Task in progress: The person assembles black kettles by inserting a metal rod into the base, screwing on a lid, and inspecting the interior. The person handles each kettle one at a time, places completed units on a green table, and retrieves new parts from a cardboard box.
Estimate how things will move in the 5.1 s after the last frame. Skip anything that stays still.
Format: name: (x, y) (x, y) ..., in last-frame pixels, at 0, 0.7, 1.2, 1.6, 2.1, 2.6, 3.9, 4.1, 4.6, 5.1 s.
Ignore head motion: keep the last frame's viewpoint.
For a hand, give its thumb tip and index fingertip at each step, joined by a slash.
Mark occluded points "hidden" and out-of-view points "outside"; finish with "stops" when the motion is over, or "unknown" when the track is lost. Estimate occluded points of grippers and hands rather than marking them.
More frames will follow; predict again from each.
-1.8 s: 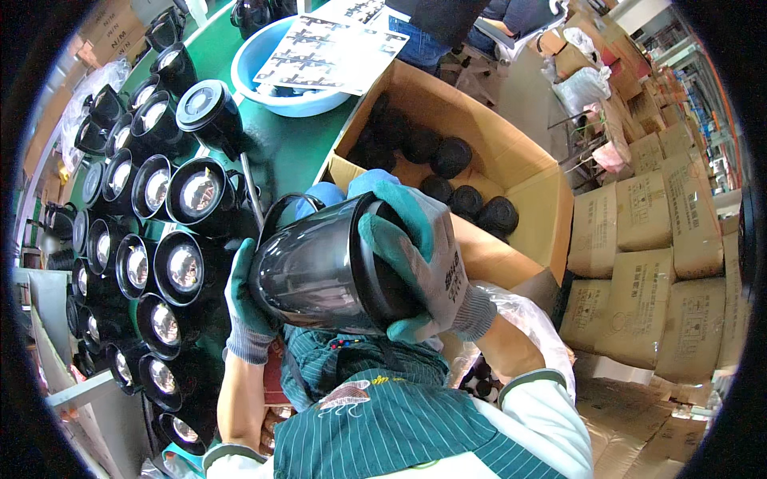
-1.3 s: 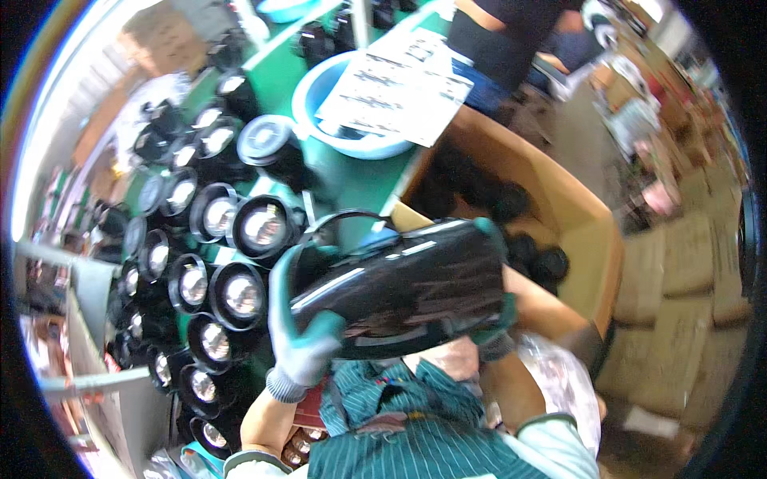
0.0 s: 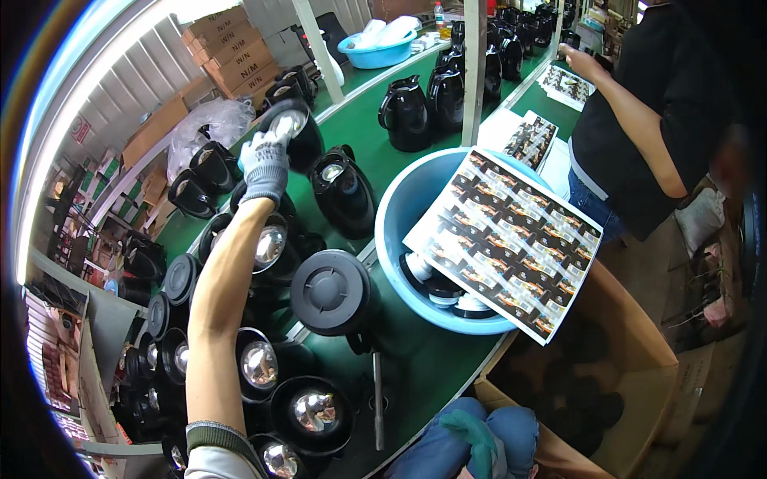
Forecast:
black kettle: (294, 135) outside outside outside outside (410, 470) outside outside outside outside
round black base lid: hidden hidden hidden hidden hidden (559, 426) outside outside outside outside
left hand: (280, 151)/(284, 133) outside outside outside/(381, 466) (399, 478)/(397, 453) outside/(413, 452) outside (354, 478)/(390, 476) outside outside
right hand: (491, 382)/(481, 371) outside outside outside (591, 426)/(580, 414) (548, 432)/(580, 403) outside outside outside outside

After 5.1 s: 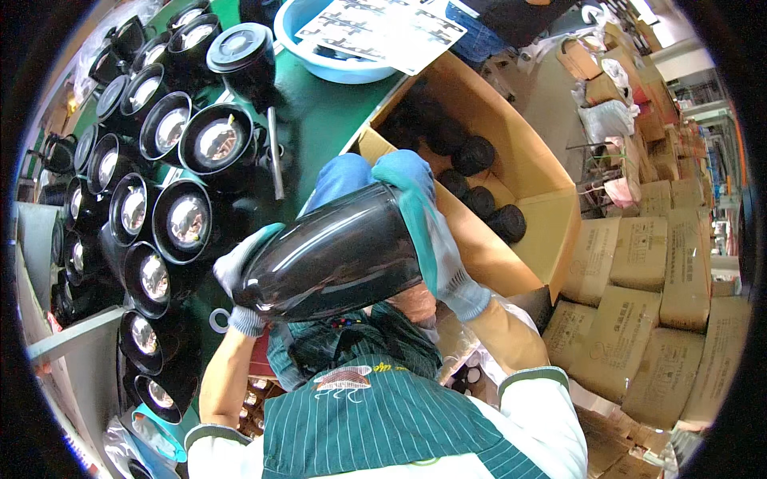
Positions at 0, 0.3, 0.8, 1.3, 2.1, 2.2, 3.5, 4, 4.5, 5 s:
black kettle: (330, 255) (314, 253) (309, 250) (310, 248) (332, 257) (335, 257) (307, 267) (307, 247) (319, 285) (325, 256)
round black base lid: (405, 230) (390, 239) (386, 236) (401, 226) hidden hidden (422, 255) (392, 251) (341, 286) (424, 242)
left hand: (282, 254)/(274, 229) (269, 257)/(266, 238) (263, 255)/(246, 225) (269, 250)/(262, 221) (276, 238)/(276, 194) (280, 238)/(281, 194) (175, 246)/(216, 229) (239, 222)/(280, 211) (272, 246)/(302, 237) (262, 235)/(288, 223)
right hand: (394, 232)/(386, 180) (390, 273)/(400, 193) (388, 310)/(387, 199) (407, 272)/(382, 187) (421, 230)/(404, 179) (420, 226)/(402, 180) (430, 281)/(406, 211) (392, 292)/(427, 191) (455, 343)/(433, 244) (410, 326)/(421, 200)

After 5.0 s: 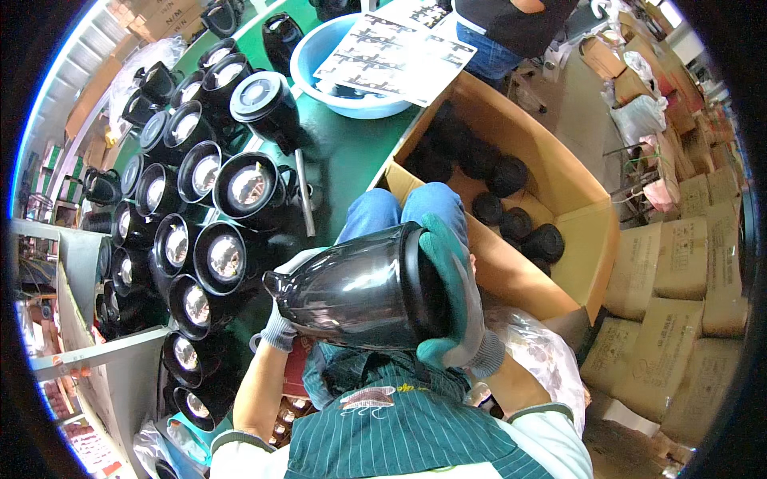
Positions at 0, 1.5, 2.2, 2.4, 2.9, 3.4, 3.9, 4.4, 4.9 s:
black kettle: (354, 290) (240, 42) (249, 32) stops
black kettle with silver liner: hidden hidden (156, 281) (168, 298) (155, 293) (156, 308) (146, 296) hidden hidden
left hand: (297, 268)/(322, 257) (242, 26)/(225, 35) (150, 278)/(140, 245) (171, 286)/(161, 240) (164, 321)/(154, 306) (165, 345)/(162, 331) (174, 174)/(172, 163) (229, 61)/(230, 52) (231, 43)/(224, 43)
right hand: (411, 362)/(427, 243) (419, 184)/(412, 193) (432, 215)/(421, 203) (408, 214)/(405, 192) (403, 216)/(399, 195) (388, 232)/(385, 213) (393, 239)/(391, 218) (382, 232)/(384, 211) (377, 238)/(383, 212)

